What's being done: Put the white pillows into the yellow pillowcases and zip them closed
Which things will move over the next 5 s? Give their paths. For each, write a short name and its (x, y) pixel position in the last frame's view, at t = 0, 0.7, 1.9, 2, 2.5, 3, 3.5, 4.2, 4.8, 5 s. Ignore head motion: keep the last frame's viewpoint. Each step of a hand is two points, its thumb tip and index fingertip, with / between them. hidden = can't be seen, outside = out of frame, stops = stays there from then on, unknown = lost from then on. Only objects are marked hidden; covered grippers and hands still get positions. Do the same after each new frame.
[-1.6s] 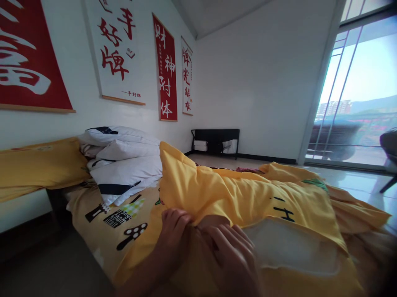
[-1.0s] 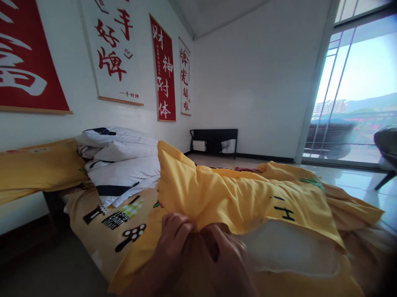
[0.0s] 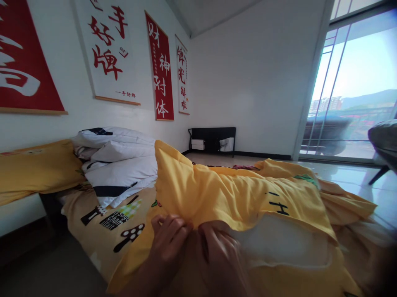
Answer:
left hand: (186, 228)/(191, 230) (182, 225)/(189, 232) (182, 225)/(188, 231) (184, 223)/(188, 230) (186, 218)/(186, 226) (185, 220)/(186, 228) (184, 223)/(189, 229) (188, 228)/(192, 235) (192, 227)/(193, 236) (193, 224)/(190, 238)
right hand: (202, 231)/(198, 243) (206, 232)/(202, 244) (203, 233)/(202, 248) (203, 232)/(203, 247) (200, 228)/(197, 238) (193, 234)/(194, 244) (198, 230)/(198, 242) (207, 236)/(206, 250) (205, 233)/(209, 249) (203, 235)/(206, 252)

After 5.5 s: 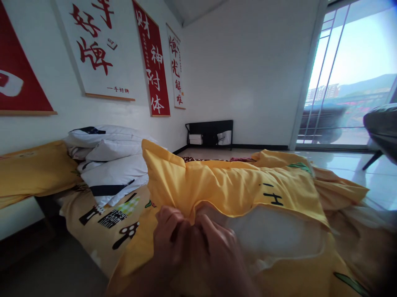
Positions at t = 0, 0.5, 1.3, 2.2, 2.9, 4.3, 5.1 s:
pillow in yellow "Hi" pillowcase: (233, 223) (230, 218) (229, 218) (229, 217) (230, 216) (227, 214) (212, 230)
left hand: (184, 219)/(185, 232) (181, 222)/(189, 215) (178, 215)/(183, 220) (181, 224)/(189, 225) (180, 217)/(185, 225) (176, 222)/(185, 217) (143, 234)/(152, 226)
right hand: (198, 228)/(196, 241) (196, 223)/(194, 232) (194, 227)/(192, 240) (197, 219)/(198, 231) (195, 223)/(196, 234) (191, 224)/(191, 239) (159, 238)/(154, 245)

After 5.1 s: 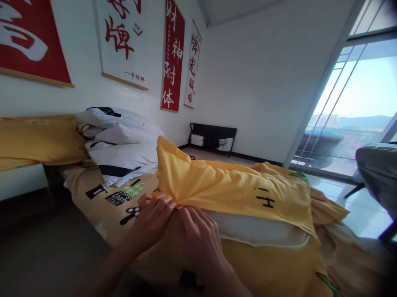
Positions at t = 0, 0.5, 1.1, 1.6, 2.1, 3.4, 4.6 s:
pillow in yellow "Hi" pillowcase: (231, 216) (225, 222) (224, 222) (225, 221) (226, 222) (222, 217) (215, 225)
left hand: (169, 211)/(175, 206) (161, 216)/(172, 210) (156, 213)/(168, 213) (156, 210)/(170, 211) (164, 208)/(168, 211) (171, 203)/(174, 206) (168, 221)/(170, 220)
right hand: (184, 216)/(179, 221) (210, 210)/(201, 208) (202, 212)/(199, 214) (190, 212)/(189, 212) (176, 220)/(177, 225) (180, 207)/(180, 215) (201, 224)/(201, 229)

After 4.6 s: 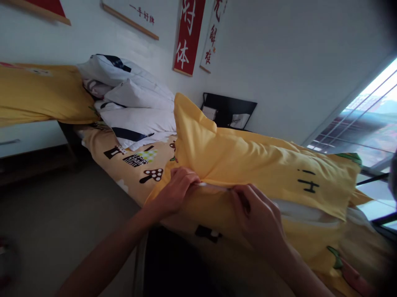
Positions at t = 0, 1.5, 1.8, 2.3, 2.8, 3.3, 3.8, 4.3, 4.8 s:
pillow in yellow "Hi" pillowcase: (254, 194) (257, 191) (257, 189) (256, 188) (257, 188) (253, 187) (254, 188) (251, 186) (256, 187)
left hand: (198, 184)/(199, 183) (187, 179)/(190, 186) (126, 155)/(128, 170) (214, 177)/(199, 183) (185, 162)/(179, 175) (216, 178)/(205, 180) (199, 169)/(198, 177) (211, 173)/(208, 181) (196, 173)/(200, 178)
right hand: (234, 191)/(232, 195) (244, 195)/(239, 198) (245, 191)/(241, 196) (246, 191)/(241, 196) (255, 194)/(250, 199) stops

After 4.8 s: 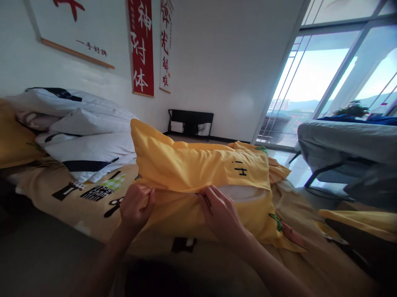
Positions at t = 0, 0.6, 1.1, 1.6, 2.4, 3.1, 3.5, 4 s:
left hand: (153, 191)/(156, 195) (184, 196)/(186, 201) (181, 196)/(181, 201) (173, 188)/(173, 193) (174, 196)/(175, 201) (142, 180)/(141, 180) (129, 205)/(131, 199) (160, 186)/(151, 191)
right hand: (202, 195)/(200, 200) (208, 200)/(205, 205) (241, 206)/(239, 209) (277, 198)/(277, 202) (278, 194)/(280, 200) (273, 194)/(280, 200) (263, 195)/(268, 199) (265, 198)/(270, 202)

